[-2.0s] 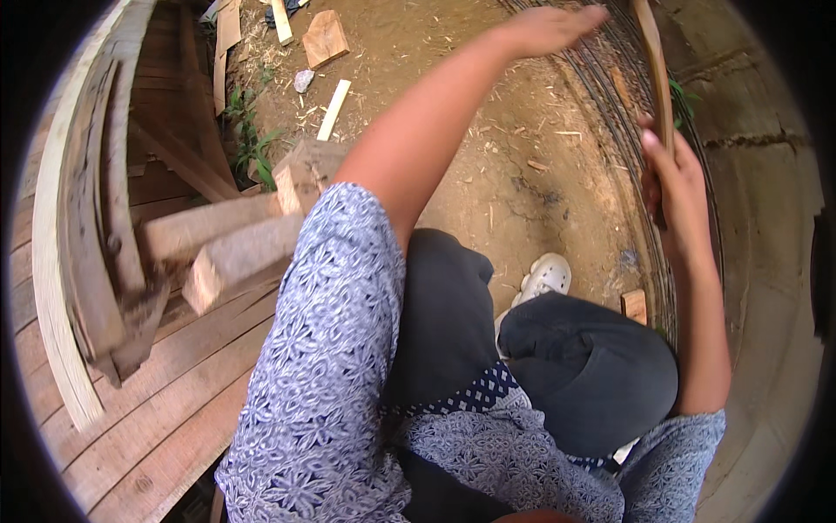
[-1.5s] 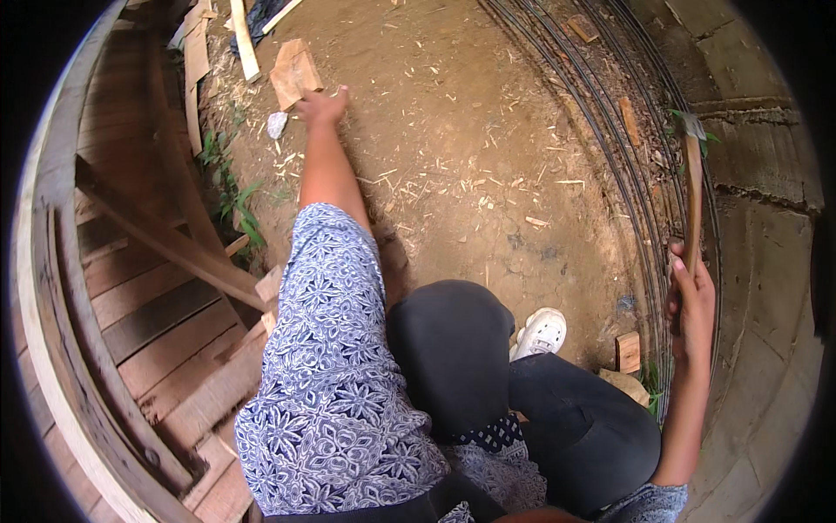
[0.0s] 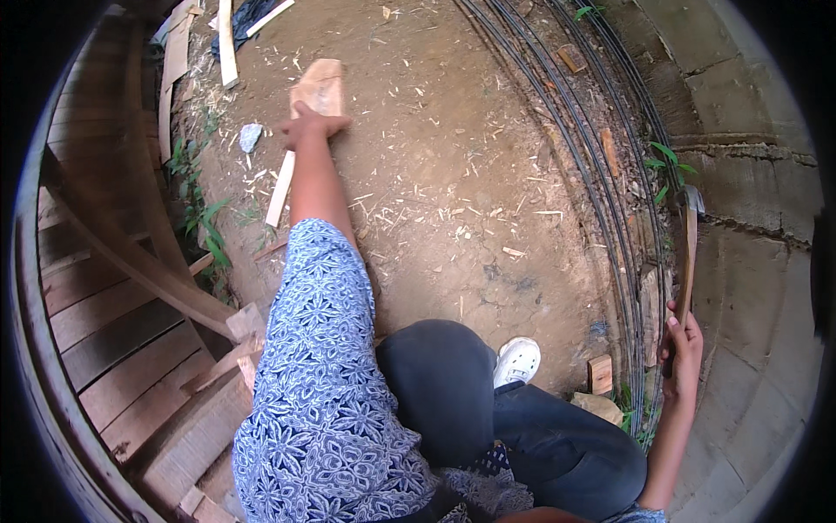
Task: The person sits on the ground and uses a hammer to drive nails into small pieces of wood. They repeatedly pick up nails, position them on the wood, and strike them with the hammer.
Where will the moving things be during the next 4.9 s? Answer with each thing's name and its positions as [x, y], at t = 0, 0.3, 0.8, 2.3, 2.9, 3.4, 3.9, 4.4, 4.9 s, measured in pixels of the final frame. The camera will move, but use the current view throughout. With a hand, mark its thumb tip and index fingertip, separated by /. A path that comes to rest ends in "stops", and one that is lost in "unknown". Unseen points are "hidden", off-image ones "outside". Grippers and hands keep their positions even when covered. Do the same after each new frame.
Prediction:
claw hammer with wooden handle: [688, 268] [678, 239] [696, 311] [670, 484] [639, 468] [649, 464] outside [673, 484] [655, 505]
flat angular wooden block: [319, 92] [351, 118] [475, 197] [498, 356] stops
short yellowish wood strip: hidden hidden hidden [80, 470] hidden hidden [540, 504] [585, 441] [591, 455]
left hand: [346, 121]/[292, 106] [373, 155]/[321, 122] [460, 230]/[437, 149] [520, 342]/[524, 290] unknown
right hand: [670, 318]/[668, 305] [664, 294]/[659, 278] [687, 333]/[668, 301] [618, 512]/[643, 455] [612, 491]/[619, 440] [628, 485]/[634, 438] outside/[592, 518] [625, 513]/[658, 447] outside/[648, 468]

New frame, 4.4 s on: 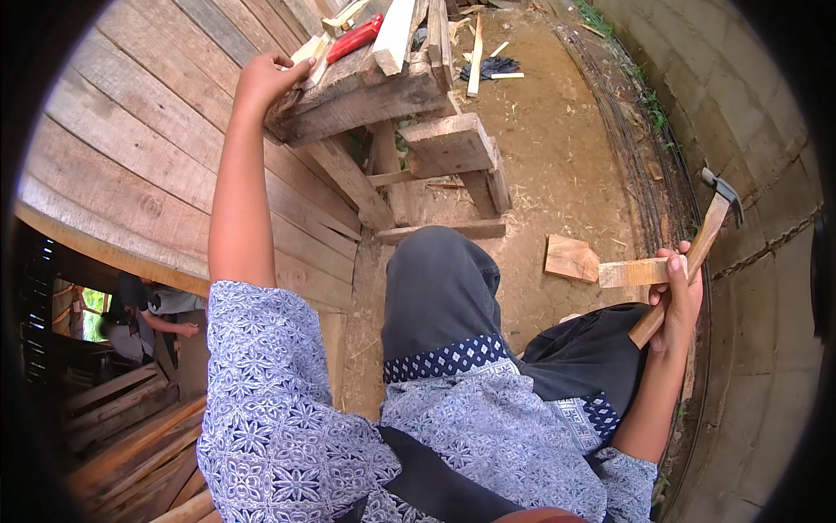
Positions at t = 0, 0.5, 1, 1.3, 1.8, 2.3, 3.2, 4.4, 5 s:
claw hammer with wooden handle: [699, 246] [686, 248] [657, 247] [632, 270] [618, 273] [606, 280] [611, 276] [616, 271] [620, 278]
short yellowish wood strip: [635, 272] [639, 269] [615, 270] [598, 301] [594, 283] [585, 287] [591, 281] [603, 279] [607, 281]
short pale wood strip: [304, 55] [419, 113] [586, 251] [574, 284] [576, 283] [573, 288] [577, 282] [571, 274] [596, 268]
left hand: [307, 62]/[286, 68] [404, 154]/[410, 127] [575, 259]/[573, 260] [558, 292]/[558, 291] [563, 297]/[559, 292] [564, 302]/[562, 298] [572, 301]/[566, 295] [555, 280]/[560, 272] [580, 277]/[580, 274]
right hand: [674, 249]/[679, 239] [665, 265]/[677, 242] [629, 248]/[637, 253] [597, 291]/[612, 298] [582, 295]/[600, 298] [574, 308]/[587, 304] [578, 300]/[591, 297] [589, 305]/[606, 295] [584, 304]/[605, 299]

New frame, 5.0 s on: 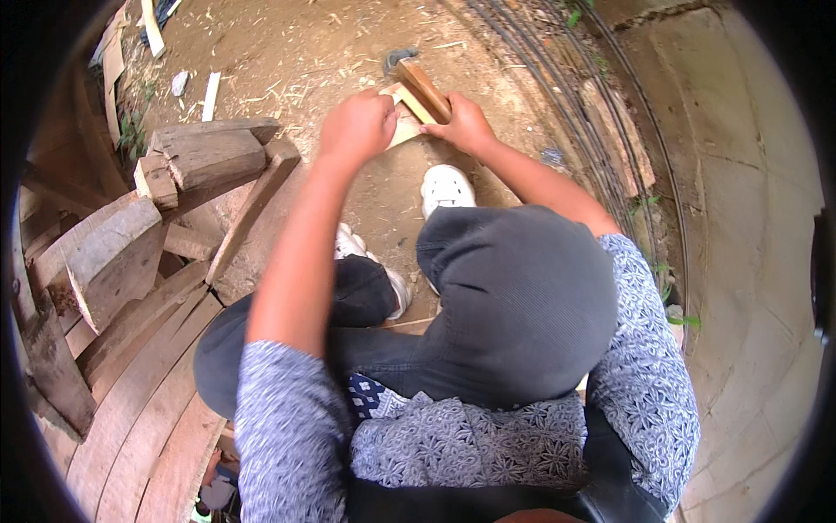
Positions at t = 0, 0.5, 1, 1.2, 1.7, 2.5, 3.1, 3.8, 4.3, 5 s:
claw hammer with wooden handle: [426, 94] [506, 138] [475, 107] stops
short yellowish wood strip: [415, 106] [434, 123] [434, 123] [414, 108] [421, 105] [414, 103] [408, 104] [408, 106] [407, 91] [405, 92]
short pale wood strip: [393, 99] [379, 127] [379, 127] [389, 111] [399, 118] [393, 124] stops
left hand: [388, 120]/[386, 115] [449, 429]/[440, 427] [464, 108]/[456, 111] [375, 121]/[371, 109] [389, 138]/[384, 125] [394, 135]/[384, 120] [395, 138]/[394, 102] [397, 136]/[392, 102] [402, 132]/[385, 100] [403, 133]/[376, 104]
right hand: [426, 129]/[447, 104] [489, 132]/[504, 119] [470, 126]/[480, 115] [434, 135]/[447, 126] [442, 132]/[452, 125] [449, 131]/[447, 110] [445, 131]/[443, 109] [435, 127]/[439, 106] [438, 109]/[439, 92] [438, 108]/[438, 92]

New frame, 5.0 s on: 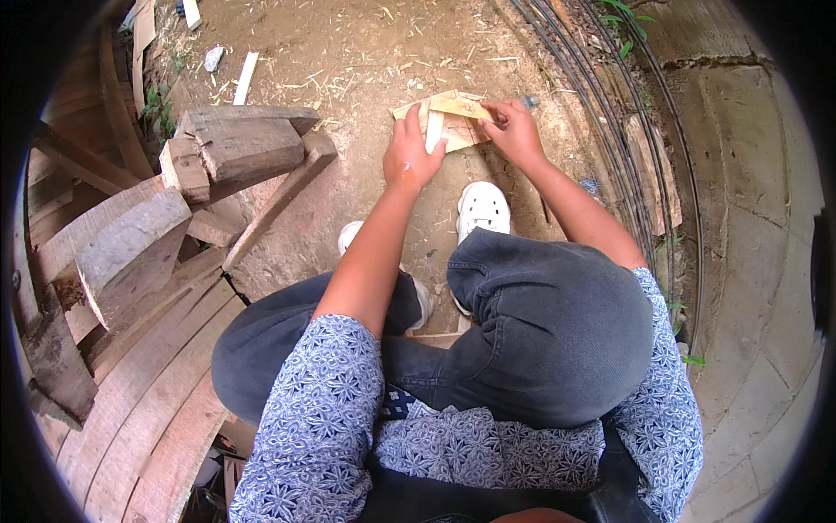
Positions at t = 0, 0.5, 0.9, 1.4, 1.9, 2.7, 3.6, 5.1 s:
short yellowish wood strip: [461, 107] [464, 108] [478, 111] [466, 120] [458, 126] [481, 127] [473, 120] [453, 115]
short pale wood strip: [434, 131] [432, 128] [425, 133] [423, 136] [416, 138] [421, 134] [421, 136] [440, 150]
left hand: [443, 141]/[417, 107] [439, 140]/[428, 104] [436, 137]/[402, 116] [433, 139]/[402, 121] [426, 141]/[397, 124] [432, 140]/[419, 120] [425, 144]/[398, 120] [423, 153]/[427, 136]
right hand: [481, 119]/[482, 104] [480, 121]/[483, 105] [477, 132]/[490, 117] [466, 142]/[479, 127] [460, 148]/[476, 130] [478, 139]/[482, 118] [477, 136]/[478, 119] [470, 121]/[465, 107]

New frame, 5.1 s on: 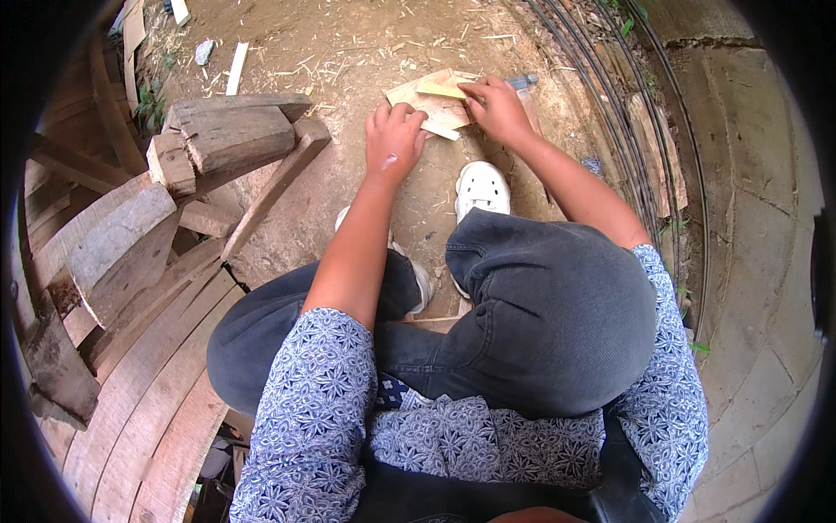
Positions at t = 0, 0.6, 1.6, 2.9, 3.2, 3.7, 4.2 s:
flat angular wooden block: [436, 105] [462, 103] [458, 25] [383, 20] [453, 85] [454, 100] [429, 103]
short yellowish wood strip: [441, 90] [454, 81] outside [368, 2] [450, 70] [456, 99] [435, 92]
short pale wood strip: [438, 129] [430, 117] [416, 34] [385, 57] [441, 114] stops
flat whitish stone slab: hidden [608, 393] [582, 365] [433, 111] [433, 120] stops
left hand: [420, 133]/[423, 116] [433, 134]/[445, 67] [433, 64]/outside [400, 74]/outside [439, 134]/[441, 58] [443, 135]/[430, 87] [428, 139]/[421, 120]
right hand: [468, 101]/[463, 86] [684, 274]/[686, 262] [588, 373]/[606, 355] [488, 78]/[501, 67] [525, 109]/[523, 100] [496, 120]/[500, 113] [462, 99]/[456, 81]

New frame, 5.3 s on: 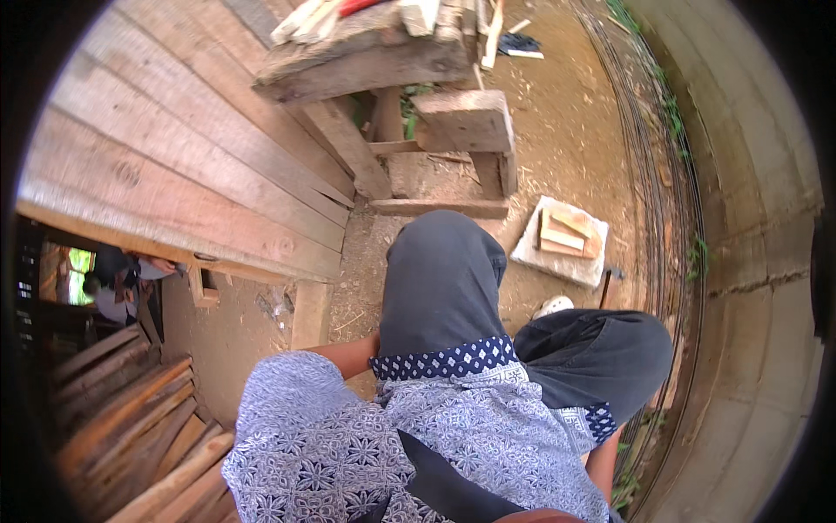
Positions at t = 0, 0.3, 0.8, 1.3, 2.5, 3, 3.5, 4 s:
small light wood slat: [295, 21] [295, 21] [295, 21] outside outside [593, 169] [545, 203] [575, 221]
small light wood slat: [313, 24] [313, 24] [313, 24] [313, 24] [159, 35] [655, 240] [609, 308] [605, 251]
left hand: [397, 324]/[393, 307] [395, 284]/[396, 275] [310, 4]/outside outside/[292, 5] [271, 5]/outside [602, 186]/[588, 189] [553, 201]/[551, 196] [578, 228]/[587, 217]
right hand: [636, 391]/[623, 377] [644, 409]/[643, 384] [643, 337]/[658, 303] [641, 338]/[654, 311] [657, 336]/[660, 301] [654, 236]/[646, 238] [608, 299]/[618, 298] [613, 250]/[618, 234]

